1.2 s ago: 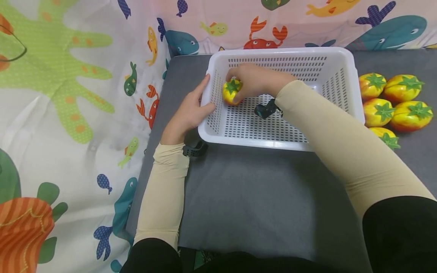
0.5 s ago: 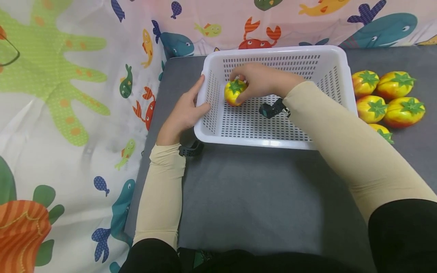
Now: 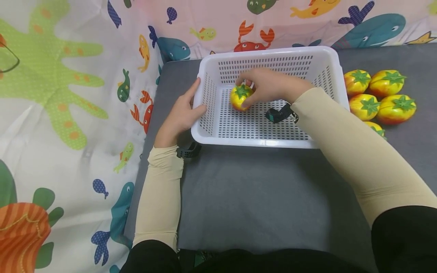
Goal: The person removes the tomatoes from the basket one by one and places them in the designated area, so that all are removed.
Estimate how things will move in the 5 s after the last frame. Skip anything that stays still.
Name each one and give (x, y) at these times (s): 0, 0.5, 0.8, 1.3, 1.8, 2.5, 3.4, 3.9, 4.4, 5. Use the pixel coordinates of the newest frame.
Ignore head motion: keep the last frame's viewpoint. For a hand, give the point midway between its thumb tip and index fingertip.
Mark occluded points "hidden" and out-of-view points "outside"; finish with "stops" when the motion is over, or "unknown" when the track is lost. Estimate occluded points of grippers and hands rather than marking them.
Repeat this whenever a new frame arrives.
yellow-red tomato with green top: (241, 98) (249, 102) (254, 103) (267, 100) (286, 92) (322, 91) (376, 101) (401, 113) (416, 127) (404, 138)
right hand: (241, 99) (248, 103) (254, 103) (264, 100) (283, 92) (320, 89) (381, 98) (406, 108) (418, 121) (409, 133)

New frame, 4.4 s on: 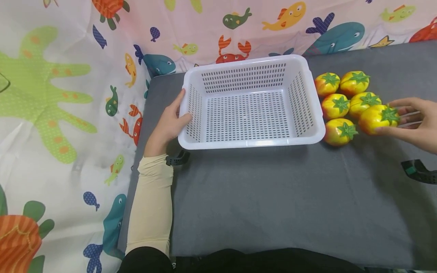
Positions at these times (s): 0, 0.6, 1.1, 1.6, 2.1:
yellow-red tomato with green top: (378, 120) (370, 131) stops
right hand: (381, 115) (375, 127) (375, 127) (371, 106) (325, 89)

